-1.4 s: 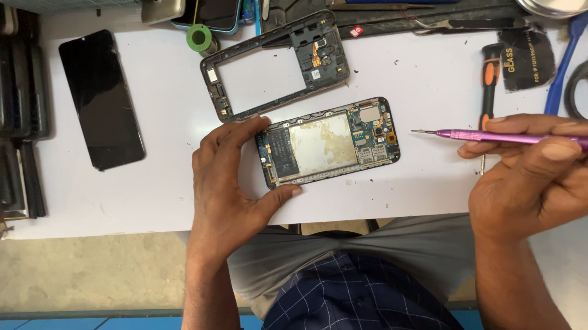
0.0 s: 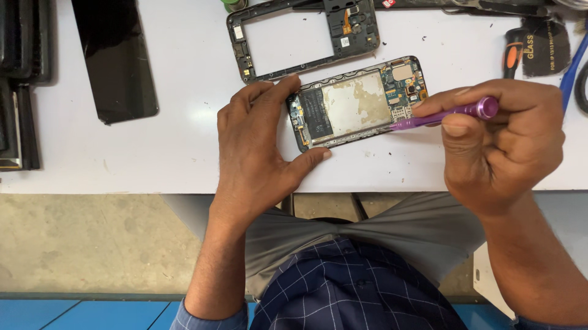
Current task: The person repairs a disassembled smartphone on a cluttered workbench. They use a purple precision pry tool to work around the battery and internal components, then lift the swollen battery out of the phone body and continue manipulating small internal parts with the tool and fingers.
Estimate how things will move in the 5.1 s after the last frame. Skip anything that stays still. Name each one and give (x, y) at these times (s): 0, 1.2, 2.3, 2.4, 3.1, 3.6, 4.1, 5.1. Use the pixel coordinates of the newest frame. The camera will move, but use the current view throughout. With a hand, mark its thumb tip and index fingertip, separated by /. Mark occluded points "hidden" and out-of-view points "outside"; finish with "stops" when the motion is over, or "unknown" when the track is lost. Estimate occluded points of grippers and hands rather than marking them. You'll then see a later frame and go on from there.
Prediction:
purple precision screwdriver: (436, 118) (410, 118) (417, 110) (418, 111) (425, 118) (425, 114) (423, 114) (428, 106)
left hand: (329, 157)/(292, 84) (329, 153)/(293, 81) (378, 144)/(390, 102) (385, 144)/(394, 107) (392, 139)/(391, 118) (391, 132)/(389, 120) (390, 131)/(392, 119) (364, 142)/(394, 94)
right hand: (448, 122)/(437, 110) (421, 127)/(424, 100) (432, 139)/(416, 128) (415, 156)/(414, 124) (434, 125)/(410, 109) (447, 123)/(421, 101) (439, 122)/(418, 99) (421, 119)/(419, 99)

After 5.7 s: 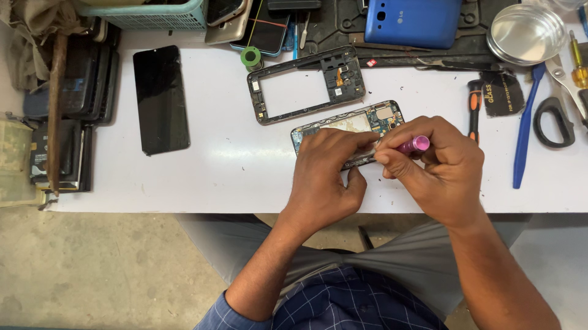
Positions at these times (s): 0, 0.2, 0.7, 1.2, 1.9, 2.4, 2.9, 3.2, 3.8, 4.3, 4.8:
purple precision screwdriver: (404, 148) (400, 143) (403, 144) (408, 141) (428, 126) (397, 194) (384, 169) (384, 166) (467, 133) (565, 75) (549, 14)
black and orange screwdriver: (474, 121) (474, 121) (474, 121) (474, 121) (474, 121) (474, 121) (474, 121) (474, 121) (479, 98) (495, 119) (495, 119)
left hand: (353, 172)/(373, 137) (352, 172)/(372, 138) (353, 171)/(372, 134) (358, 170)/(373, 137) (340, 165)/(356, 135) (320, 161)/(326, 135) (320, 162)/(327, 134) (320, 162)/(326, 132) (318, 163)/(326, 134) stops
right hand: (382, 151)/(389, 140) (390, 151)/(384, 130) (401, 148)/(411, 135) (412, 143)/(412, 129) (420, 135)/(414, 121) (386, 189)/(366, 162) (376, 174)/(378, 155) (374, 173)/(382, 152) (452, 135)/(451, 121) (532, 74)/(534, 77) (526, 15)/(534, 24)

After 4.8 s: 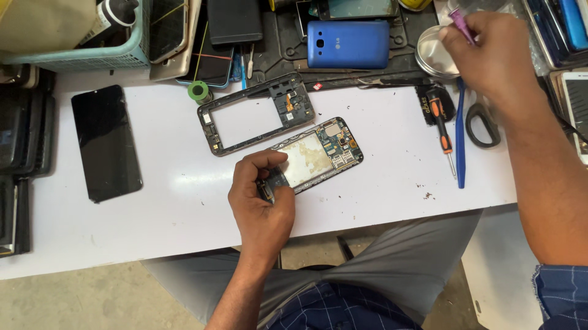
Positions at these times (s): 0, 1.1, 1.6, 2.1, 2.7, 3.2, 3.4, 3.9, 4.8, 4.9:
purple precision screwdriver: (467, 32) (341, 163) (335, 160) (333, 165) (334, 164) (333, 161) (318, 175) (312, 179) stops
left hand: (278, 189)/(280, 159) (277, 203)/(254, 155) (280, 203)/(255, 156) unknown
right hand: (448, 35)/(457, 41) (330, 166)/(341, 134) (321, 164)/(329, 133) (318, 174)/(324, 140) (318, 172)/(326, 138) (319, 179)/(350, 155) (325, 175)/(362, 158) (323, 186)/(339, 166) (322, 197)/(315, 160) (312, 194)/(321, 155)

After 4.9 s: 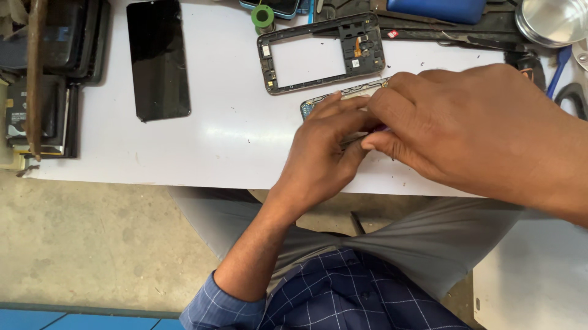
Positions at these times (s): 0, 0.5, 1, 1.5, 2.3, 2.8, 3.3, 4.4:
purple precision screwdriver: (378, 129) hidden hidden hidden hidden (384, 131) (389, 126) (430, 118)
left hand: (369, 141)/(380, 121) (370, 139)/(373, 84) (370, 142)/(385, 77) (372, 138)/(374, 95) (338, 154)/(357, 109) (339, 160)/(357, 115) (340, 160)/(356, 133) (355, 158)/(357, 132)
right hand: (374, 148)/(391, 108) (368, 141)/(381, 114) (363, 145)/(386, 114) (367, 141)/(381, 114) (395, 141)/(384, 129) (392, 144)/(385, 120) (392, 141)/(403, 113) (433, 127)/(438, 104)

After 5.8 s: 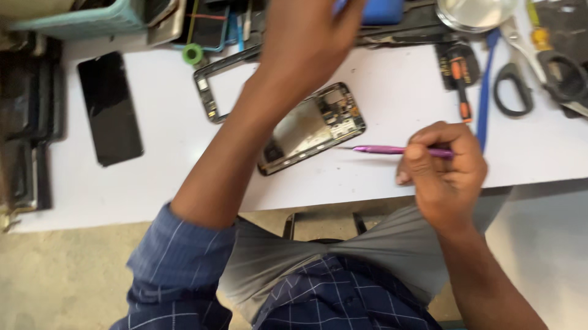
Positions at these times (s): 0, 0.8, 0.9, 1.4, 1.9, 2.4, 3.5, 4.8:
purple precision screwdriver: (402, 150) (329, 140) (323, 139) (323, 137) (326, 135) (329, 130) (293, 154) (289, 143)
opened smartphone body with exposed circuit board: (308, 129) (303, 128) (303, 128) (304, 129) (306, 128) (306, 128) (296, 132) (291, 134)
left hand: (334, 11)/(332, 3) (275, 173)/(261, 124) (276, 173)/(261, 124) (277, 173)/(261, 124) (278, 173)/(262, 124) (277, 173)/(262, 124) (279, 168)/(269, 124) (295, 159)/(271, 116)
right hand: (410, 145)/(418, 142) (324, 145)/(330, 129) (316, 143)/(323, 129) (317, 142)/(326, 130) (319, 139)/(329, 128) (319, 132)/(331, 122) (305, 151)/(304, 139) (266, 167)/(292, 132)

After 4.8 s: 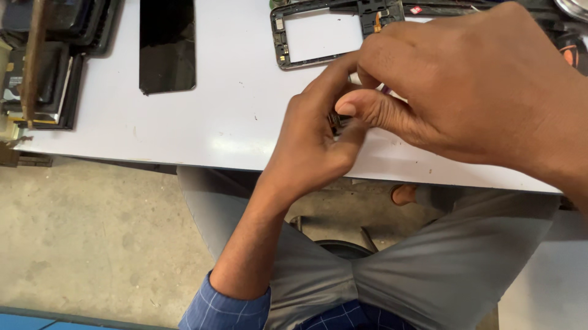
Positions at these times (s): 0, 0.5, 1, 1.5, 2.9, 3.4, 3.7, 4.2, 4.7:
purple precision screwdriver: (384, 90) (381, 93) (388, 89) (376, 105) (475, 64) (431, 131) (437, 131) (526, 89) (529, 78)
opened smartphone body with exposed circuit board: (372, 92) (371, 92) (373, 94) (376, 96) (391, 94) stops
left hand: (374, 118)/(370, 54) (379, 110)/(369, 52) (381, 117)/(373, 56) (365, 124)/(367, 60) (367, 95)/(365, 90) unknown
right hand: (351, 113)/(386, 81) (347, 109)/(380, 78) (353, 108)/(386, 77) (378, 94)/(381, 71) (477, 64)/(493, 45) (448, 111)/(446, 116) (452, 110)/(447, 116) (576, 83)/(557, 93) (552, 96)/(562, 85)

